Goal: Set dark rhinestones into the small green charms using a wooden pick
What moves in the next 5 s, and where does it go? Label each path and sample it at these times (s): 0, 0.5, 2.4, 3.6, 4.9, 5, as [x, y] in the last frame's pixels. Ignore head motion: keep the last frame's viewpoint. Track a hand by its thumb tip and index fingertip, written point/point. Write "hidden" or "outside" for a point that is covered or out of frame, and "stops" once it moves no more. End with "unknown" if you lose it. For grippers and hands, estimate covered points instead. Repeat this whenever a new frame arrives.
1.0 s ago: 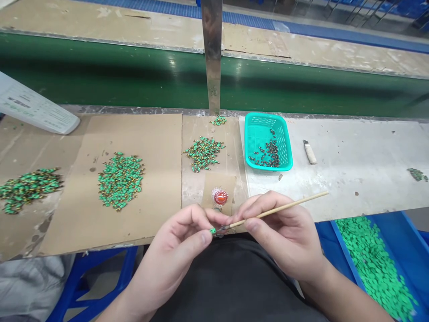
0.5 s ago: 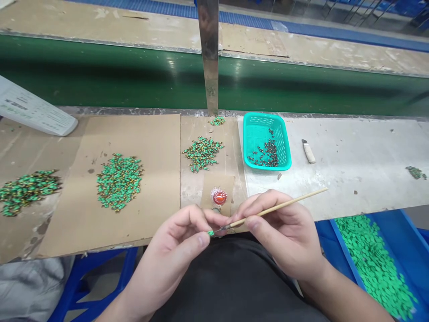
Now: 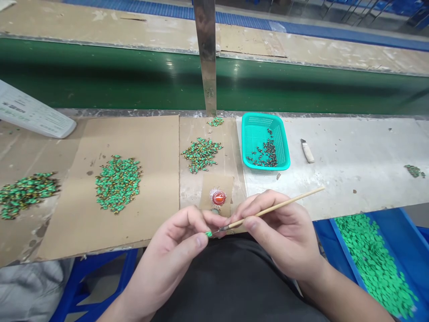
wooden pick with dark brush tip: [269, 209] [269, 211] [260, 144] [262, 232] [265, 239] [265, 241]
small green charm: [208, 233] [209, 235] hidden [213, 231] [216, 242] [216, 241]
tiny dark rhinestone piece: hidden hidden hidden [217, 230] [219, 242] [219, 243]
right hand: [243, 221]/[245, 221] [241, 222]/[243, 224] [251, 147]/[253, 145] [216, 232]/[219, 243] [219, 243]/[219, 250] [220, 243]/[218, 250]

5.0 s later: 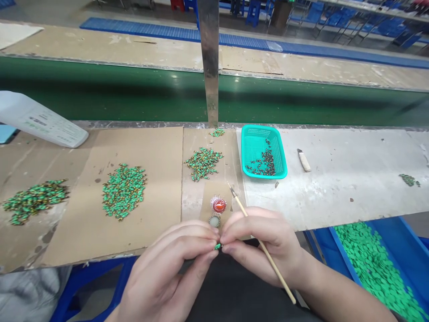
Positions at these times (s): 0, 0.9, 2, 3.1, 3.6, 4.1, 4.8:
wooden pick with dark brush tip: [263, 245] [259, 243] [260, 257] [276, 195] [250, 191] [249, 193] [259, 215]
small green charm: hidden hidden hidden hidden [191, 212] [198, 218] [209, 233]
left hand: [204, 253]/[218, 254] [206, 244]/[219, 247] [210, 235]/[215, 242] [141, 168]/[137, 167] [192, 210]/[188, 215] [201, 217]/[198, 223] [213, 229]/[207, 240]
right hand: [221, 247]/[220, 253] [221, 240]/[220, 249] [231, 240]/[228, 245] [256, 197]/[250, 201] [236, 193]/[240, 198] [235, 196]/[240, 199] [240, 223]/[246, 222]

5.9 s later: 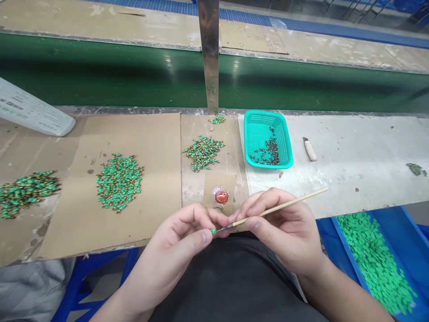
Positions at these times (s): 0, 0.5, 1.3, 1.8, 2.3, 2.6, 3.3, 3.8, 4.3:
wooden pick with dark brush tip: [271, 210] [272, 211] [273, 212] [322, 181] [265, 148] [259, 147] [273, 241] [266, 241] [262, 245]
small green charm: [213, 232] [213, 233] [213, 233] [208, 223] [194, 211] [194, 214] [216, 234] stops
tiny dark rhinestone piece: hidden hidden hidden hidden hidden hidden [228, 232] [222, 236] [220, 238]
left hand: [216, 227]/[209, 237] [215, 229]/[211, 238] [216, 229]/[211, 239] [210, 219]/[206, 226] [195, 210]/[191, 218] [194, 212]/[190, 221] [222, 233]/[217, 246] [221, 237]/[217, 248] [221, 232]/[216, 246]
right hand: [245, 222]/[251, 222] [245, 225]/[251, 224] [245, 225]/[250, 224] [300, 176]/[291, 182] [253, 147]/[253, 148] [246, 150]/[248, 145] [230, 231]/[227, 242] [224, 237]/[220, 248] [229, 236]/[220, 247]

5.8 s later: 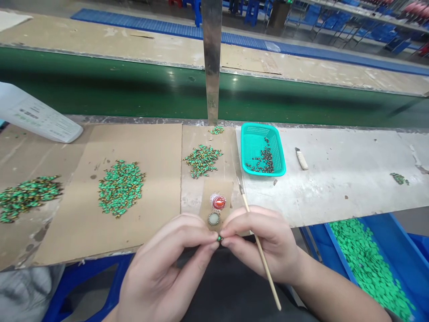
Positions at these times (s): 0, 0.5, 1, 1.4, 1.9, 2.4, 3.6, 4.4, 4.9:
wooden pick with dark brush tip: [259, 243] [262, 242] [261, 236] [257, 236] [257, 235] [257, 230] [282, 200] [269, 192] [258, 191]
small green charm: [219, 239] [219, 236] [218, 233] [217, 233] [218, 227] [221, 224] hidden hidden hidden
left hand: [205, 242]/[219, 246] [216, 237]/[220, 242] [221, 230]/[216, 247] [220, 229]/[216, 247] [223, 225]/[216, 244] [225, 222]/[219, 240] [122, 159]/[117, 153] [145, 172]/[130, 173] [185, 200]/[178, 208]
right hand: [221, 241]/[222, 247] [220, 234]/[226, 242] [220, 231]/[225, 239] [211, 237]/[223, 238] [210, 233]/[221, 234] [214, 228]/[223, 230] [261, 196]/[252, 199] [255, 189]/[248, 196] [244, 191]/[243, 196]

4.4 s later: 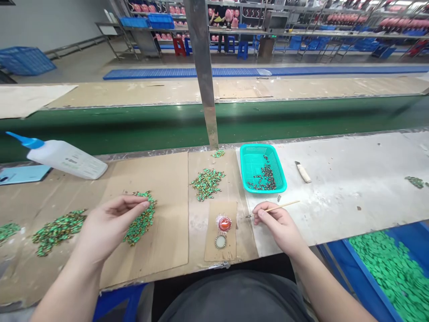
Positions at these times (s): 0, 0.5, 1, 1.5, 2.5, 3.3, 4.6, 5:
wooden pick with dark brush tip: [272, 209] [262, 209] [255, 207] [254, 209] [262, 235] [266, 237] [267, 239] [282, 225]
small green charm: hidden [188, 225] [206, 239] [207, 237] [214, 259] [216, 261] [216, 265] [212, 256]
left hand: [158, 200]/[146, 202] [193, 223]/[187, 232] [207, 242]/[203, 245] [207, 240]/[202, 244] [216, 255]/[212, 267] [216, 257]/[213, 267] [215, 259]/[213, 268] [209, 253]/[206, 263]
right hand: [258, 208]/[253, 215] [247, 210]/[248, 215] [241, 210]/[246, 215] [240, 212]/[245, 215] [243, 249]/[249, 246] [242, 254]/[245, 254] [242, 254]/[247, 254] [260, 232]/[267, 231]

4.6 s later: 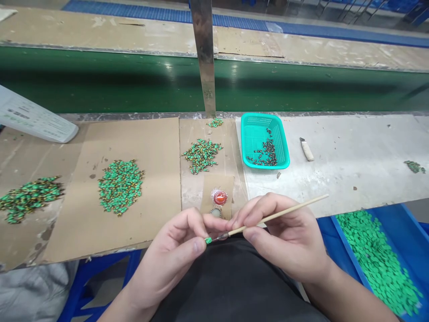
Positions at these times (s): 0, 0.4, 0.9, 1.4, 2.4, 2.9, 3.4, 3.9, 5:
wooden pick with dark brush tip: [270, 217] [291, 204] [280, 152] [259, 145] [271, 214] [268, 226] [262, 228] [257, 226] [263, 236]
small green charm: [208, 241] [205, 231] [193, 222] [191, 222] [212, 223] [218, 228] [217, 227] [216, 225] [221, 233]
tiny dark rhinestone piece: hidden hidden hidden hidden [231, 217] [223, 227] [220, 229] hidden [223, 235]
left hand: [208, 235]/[205, 243] [201, 228]/[198, 237] [189, 216]/[184, 227] [187, 218]/[182, 228] [213, 221]/[209, 232] [217, 226]/[213, 239] [220, 225]/[213, 239] [221, 221]/[213, 238] [210, 240]/[218, 245]
right hand: [240, 231]/[246, 233] [263, 210]/[271, 210] [267, 141]/[260, 145] [247, 148]/[248, 145] [231, 218]/[232, 218] [223, 227]/[223, 237] [224, 225]/[220, 237] [223, 224]/[215, 236] [225, 234]/[227, 241]

